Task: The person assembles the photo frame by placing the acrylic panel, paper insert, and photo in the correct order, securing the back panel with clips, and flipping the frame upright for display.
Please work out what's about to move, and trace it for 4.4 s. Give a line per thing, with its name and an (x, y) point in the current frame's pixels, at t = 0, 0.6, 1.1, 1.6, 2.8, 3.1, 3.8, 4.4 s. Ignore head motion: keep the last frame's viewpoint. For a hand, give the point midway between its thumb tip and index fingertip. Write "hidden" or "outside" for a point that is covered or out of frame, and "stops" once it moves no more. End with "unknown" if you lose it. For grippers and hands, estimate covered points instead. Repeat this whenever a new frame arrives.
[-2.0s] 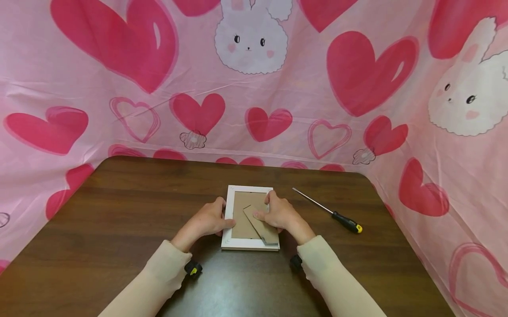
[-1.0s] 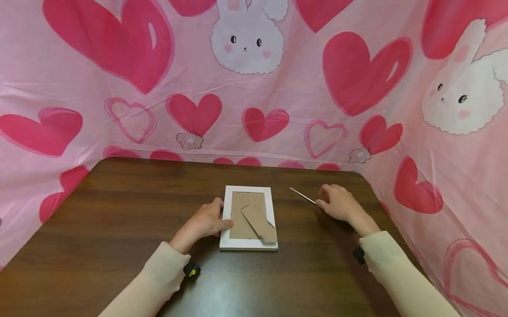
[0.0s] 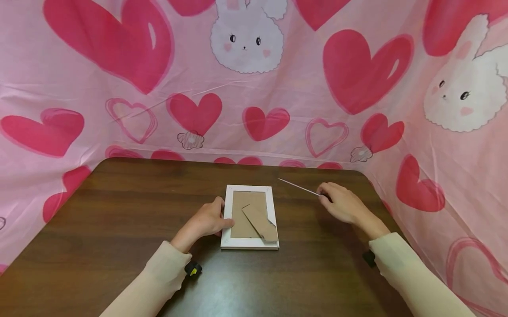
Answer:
screwdriver with black and yellow handle: (321, 195) (293, 190) (292, 188) (290, 187) (283, 187) (284, 191) (281, 195) (282, 203)
right hand: (320, 198) (292, 193) (292, 192) (289, 190) (281, 195) (282, 196) (281, 200) (279, 206)

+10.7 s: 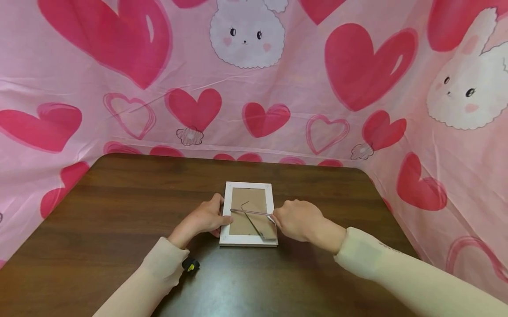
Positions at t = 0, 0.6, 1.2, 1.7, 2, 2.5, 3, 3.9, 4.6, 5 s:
screwdriver with black and yellow handle: (275, 216) (275, 218) (275, 219) (276, 220) (276, 222) (276, 223) (276, 227) (292, 215) (299, 227) (298, 228)
right hand: (279, 224) (280, 225) (279, 228) (280, 229) (280, 230) (281, 232) (281, 235) (297, 222) (306, 233) (305, 235)

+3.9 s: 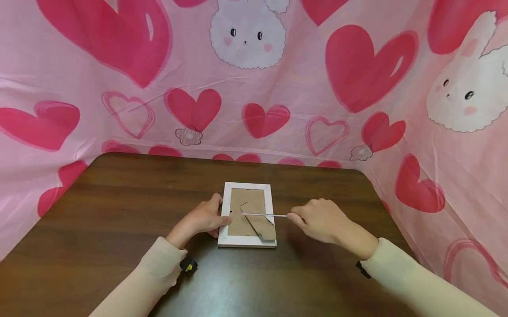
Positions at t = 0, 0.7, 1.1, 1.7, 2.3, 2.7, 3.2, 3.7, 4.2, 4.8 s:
screwdriver with black and yellow handle: (291, 216) (297, 228) (297, 230) (295, 229) (293, 229) (292, 231) (292, 234) (291, 236) (293, 238) (306, 212)
right hand: (296, 223) (305, 234) (304, 236) (302, 236) (298, 234) (297, 237) (298, 242) (299, 245) (299, 246) (309, 220)

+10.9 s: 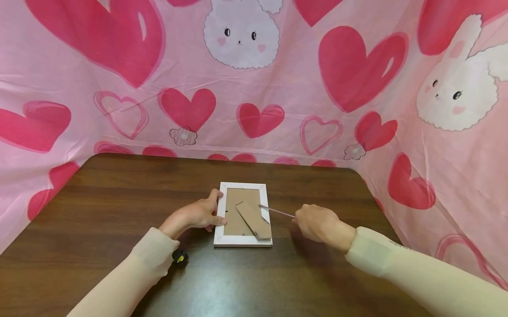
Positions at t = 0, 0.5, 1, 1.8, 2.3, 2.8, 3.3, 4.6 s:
screwdriver with black and yellow handle: (297, 217) (301, 218) (315, 192) (312, 185) stops
left hand: (223, 210) (223, 210) (223, 210) (223, 210) (223, 210) (223, 211) (220, 212) (225, 229)
right hand: (301, 228) (303, 227) (314, 196) (310, 188) (310, 190) (305, 187) (293, 176) (260, 190)

